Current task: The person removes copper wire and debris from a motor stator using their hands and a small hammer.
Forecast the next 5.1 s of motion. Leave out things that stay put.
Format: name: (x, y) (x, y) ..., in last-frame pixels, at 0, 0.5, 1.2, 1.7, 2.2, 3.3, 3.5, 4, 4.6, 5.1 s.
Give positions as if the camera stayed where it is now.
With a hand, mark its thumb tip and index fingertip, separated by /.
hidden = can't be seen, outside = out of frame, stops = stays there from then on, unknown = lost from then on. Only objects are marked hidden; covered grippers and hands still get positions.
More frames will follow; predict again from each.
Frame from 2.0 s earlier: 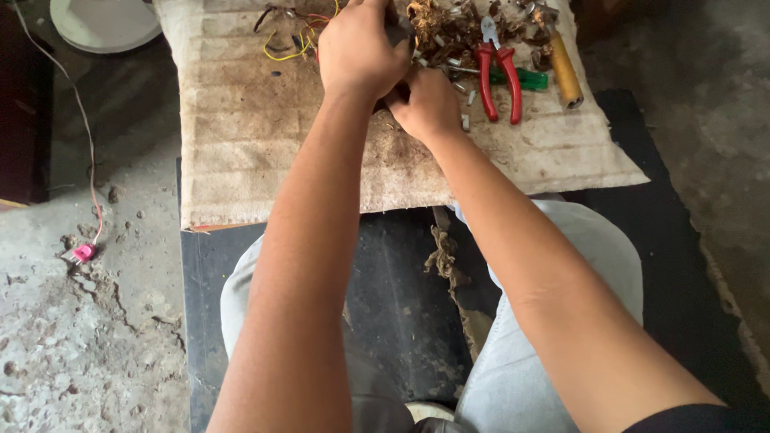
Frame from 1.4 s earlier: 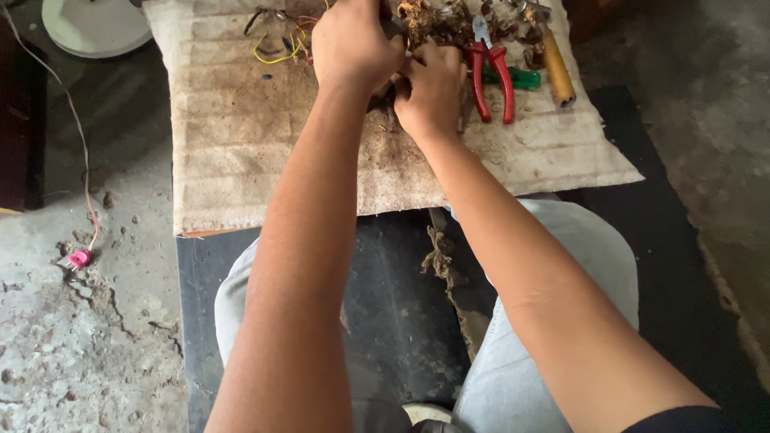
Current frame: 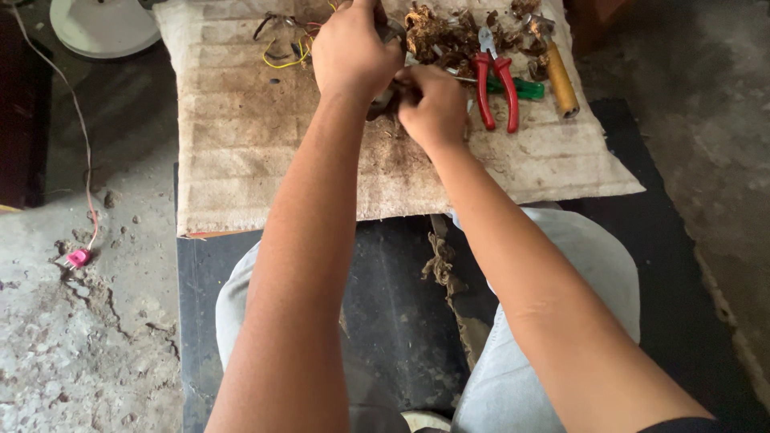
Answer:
round metal motor stator: (387, 72) (388, 76) (390, 74) (390, 73) (390, 72) (389, 76) (390, 94) (399, 61) (401, 57) (399, 54)
left hand: (382, 44)/(374, 19) (387, 44)/(379, 24) (392, 43)/(383, 23) (390, 42)/(382, 23) (391, 44)/(382, 22) (403, 64)/(377, 21) (406, 44)/(373, 7) (388, 43)/outside (395, 42)/(393, 9) (391, 45)/(386, 16)
right hand: (404, 92)/(400, 85) (398, 104)/(396, 89) (405, 100)/(400, 89) (404, 103)/(395, 94) (391, 104)/(376, 104) (388, 120)/(380, 117) (409, 103)/(399, 97) (415, 79)/(414, 76) (411, 93)/(403, 82) (396, 101)/(393, 99)

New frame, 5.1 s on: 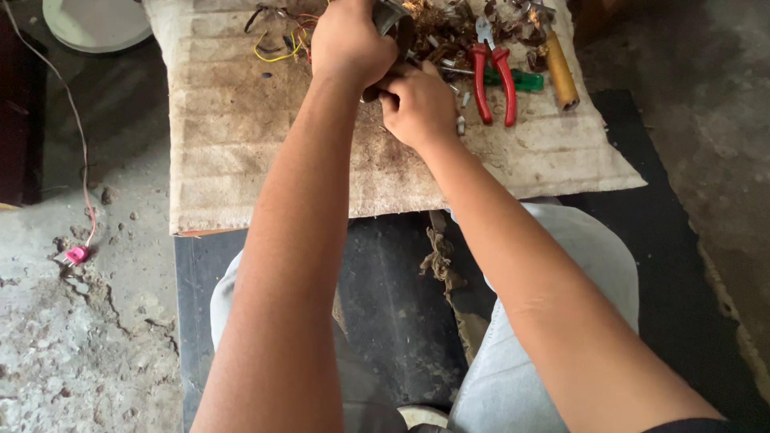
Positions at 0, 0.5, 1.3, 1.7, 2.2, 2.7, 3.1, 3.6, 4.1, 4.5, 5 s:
round metal motor stator: (387, 48) (382, 53) (387, 93) (376, 93) (372, 92) (368, 94) (364, 94) (362, 96) (364, 92) (365, 93) (359, 99)
left hand: (379, 39)/(373, 9) (385, 31)/outside (397, 149)/(371, 46) (399, 136)/(327, 38) (398, 132)/(323, 45) (398, 133)/(323, 47) (400, 132)/(325, 49) (400, 132)/(324, 48) (397, 131)/(323, 47) stops
right hand: (386, 96)/(383, 95) (405, 72)/(403, 74) (437, 56)/(441, 50) (414, 65)/(416, 60) (400, 70)/(400, 65) (394, 57)/(390, 53) (365, 69)/(362, 67) (371, 79)/(360, 80) (377, 79)/(364, 78) (377, 73)/(370, 71) (366, 90)/(353, 87)

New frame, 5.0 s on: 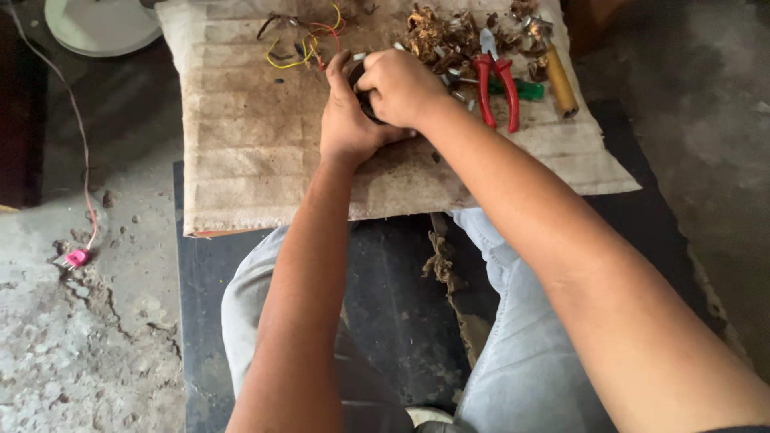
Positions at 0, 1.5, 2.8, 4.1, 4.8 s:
right hand: (379, 90)/(366, 88) (397, 77)/(382, 70) (382, 78)/(370, 78) (377, 109)/(369, 110) (377, 103)/(369, 102)

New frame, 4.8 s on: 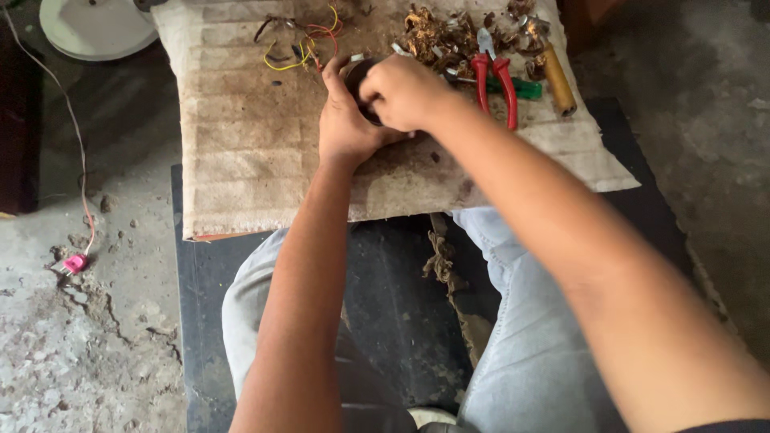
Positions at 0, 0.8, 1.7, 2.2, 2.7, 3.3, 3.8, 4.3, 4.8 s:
left hand: (409, 126)/(342, 55) (401, 119)/(339, 57) (400, 122)/(336, 61) (398, 111)/(335, 54) (403, 119)/(337, 57) stops
right hand: (376, 105)/(368, 104) (386, 114)/(376, 110) (353, 84)/(348, 80) (367, 95)/(358, 92) (380, 107)/(371, 102) (383, 110)/(374, 105) (366, 101)/(354, 96) (367, 98)/(355, 93) (388, 112)/(379, 108)

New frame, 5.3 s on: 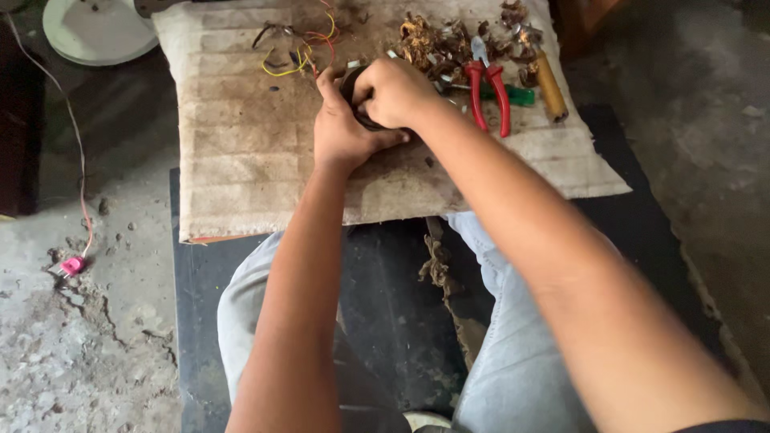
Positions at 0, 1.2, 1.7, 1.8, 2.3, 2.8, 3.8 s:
right hand: (362, 110)/(353, 103) (391, 86)/(384, 83) (367, 84)/(361, 84) (379, 81)/(370, 81) (376, 89)/(366, 91) (371, 92)/(363, 91) (384, 88)/(370, 84)

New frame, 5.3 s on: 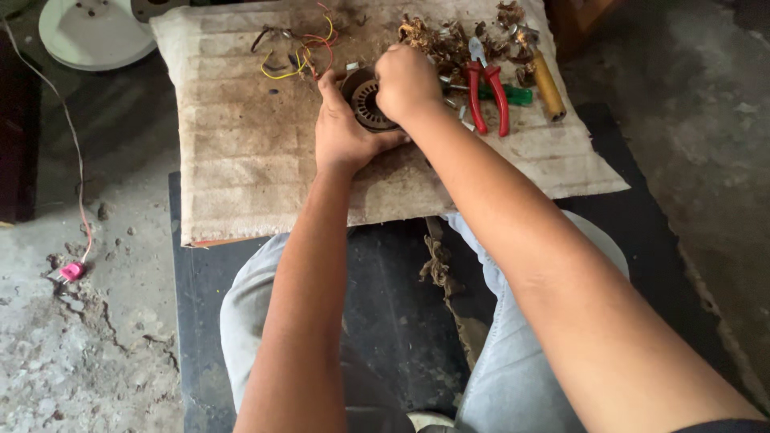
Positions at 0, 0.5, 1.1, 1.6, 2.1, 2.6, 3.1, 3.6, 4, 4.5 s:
left hand: (405, 133)/(336, 70) (405, 133)/(337, 71) (405, 130)/(339, 66) (407, 127)/(344, 67) (402, 132)/(340, 70) (397, 148)/(338, 67) (393, 140)/(335, 63) (394, 148)/(337, 65) (394, 148)/(338, 65) (388, 146)/(344, 62)
right hand: (387, 87)/(380, 82) (409, 79)/(406, 72) (396, 83)/(394, 80) (403, 97)/(396, 83) (400, 100)/(394, 99) (403, 109)/(390, 106) (386, 126)/(386, 92) (398, 132)/(393, 81) (391, 119)/(391, 80) (380, 119)/(387, 83)

